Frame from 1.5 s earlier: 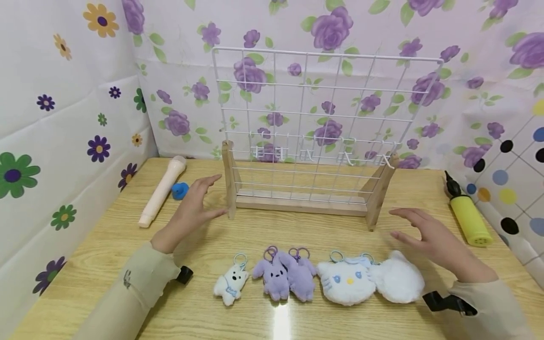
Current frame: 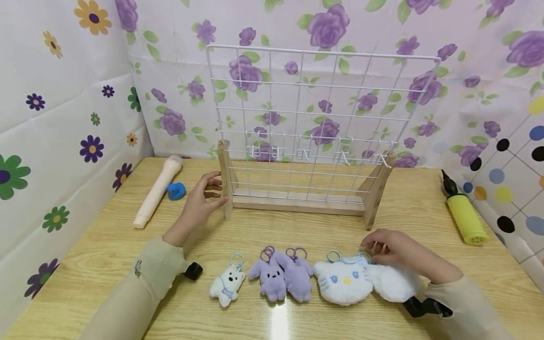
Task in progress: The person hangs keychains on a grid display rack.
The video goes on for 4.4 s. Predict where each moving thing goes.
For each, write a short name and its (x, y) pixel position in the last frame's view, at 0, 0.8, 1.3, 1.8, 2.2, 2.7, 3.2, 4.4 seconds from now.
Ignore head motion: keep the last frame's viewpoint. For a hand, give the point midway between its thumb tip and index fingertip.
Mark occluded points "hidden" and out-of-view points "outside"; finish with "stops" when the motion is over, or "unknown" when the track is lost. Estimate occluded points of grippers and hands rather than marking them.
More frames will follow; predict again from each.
white cat-head plush keychain: (395, 282) (394, 283) (393, 282) (395, 282) (397, 279) (397, 280) (396, 269) (382, 226)
right hand: (360, 250) (358, 255) (359, 255) (366, 250) (375, 243) (383, 238) (394, 230) (397, 198)

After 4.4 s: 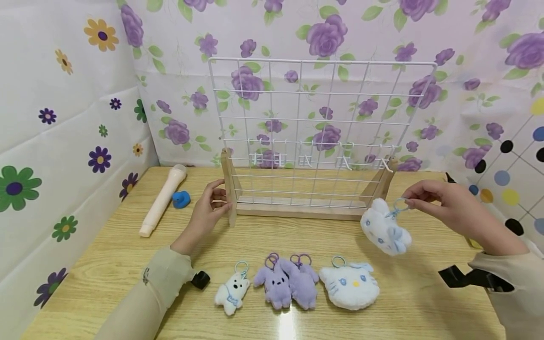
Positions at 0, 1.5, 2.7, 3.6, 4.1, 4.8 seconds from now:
white cat-head plush keychain: (385, 230) (375, 201) stops
right hand: (399, 201) (385, 170) (391, 166) (367, 208) (352, 231) (336, 248)

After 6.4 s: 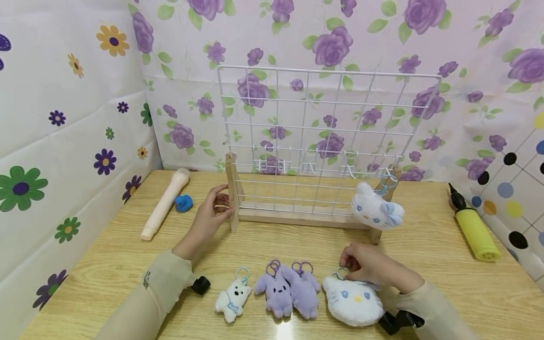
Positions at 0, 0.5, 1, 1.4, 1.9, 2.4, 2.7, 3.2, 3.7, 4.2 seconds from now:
white cat-head plush keychain: (354, 301) (354, 302) (353, 301) (354, 302) (353, 302) (355, 304) (357, 302) (355, 259) (352, 249) (346, 234)
right hand: (337, 269) (337, 268) (338, 268) (340, 266) (346, 262) (352, 259) (355, 255) (356, 238) (355, 221) (352, 201)

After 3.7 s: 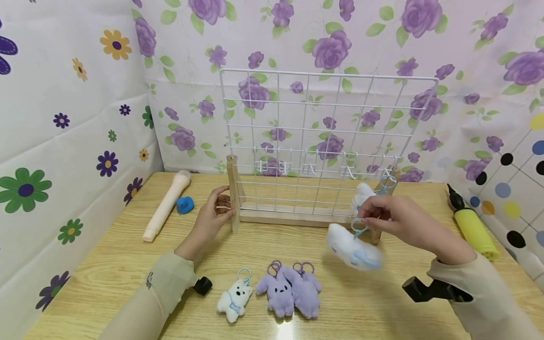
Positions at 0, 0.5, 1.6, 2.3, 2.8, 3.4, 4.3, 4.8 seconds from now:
white cat-head plush keychain: (353, 248) (346, 233) (339, 206) stops
right hand: (355, 220) (352, 201) (350, 173) (348, 174) (350, 172) (350, 177) (342, 204) (333, 228)

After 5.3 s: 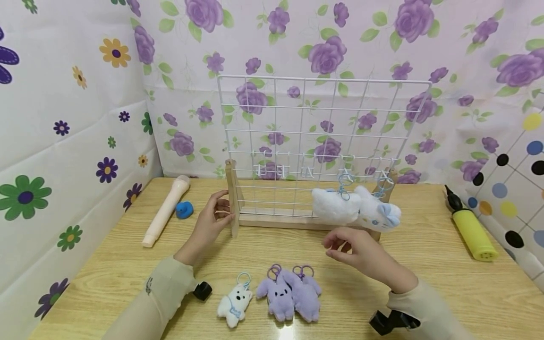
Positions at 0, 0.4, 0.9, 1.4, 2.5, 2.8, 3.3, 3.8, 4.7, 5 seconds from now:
purple bunny plush keychain: (306, 298) (306, 298) (306, 298) (305, 298) (306, 297) (306, 298) (310, 296) (313, 284) (316, 251) (314, 240)
right hand: (320, 247) (313, 257) (306, 265) (304, 267) (308, 267) (310, 263) (313, 260) (316, 252) (318, 226) (317, 212)

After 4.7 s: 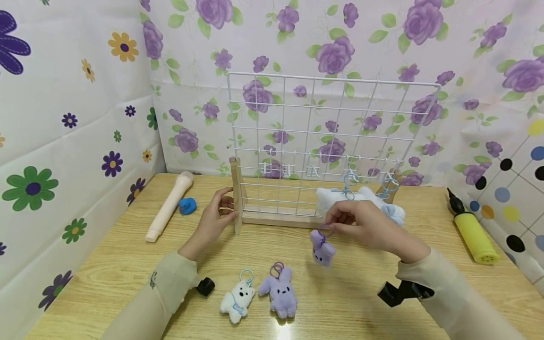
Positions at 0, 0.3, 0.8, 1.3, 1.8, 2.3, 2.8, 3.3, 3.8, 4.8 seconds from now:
purple bunny plush keychain: (322, 249) (320, 238) (319, 223) (317, 210) (310, 204) (307, 204) stops
right hand: (323, 225) (323, 211) (324, 194) (322, 182) (316, 177) (314, 177) (314, 177) (315, 175) (325, 165) (317, 206)

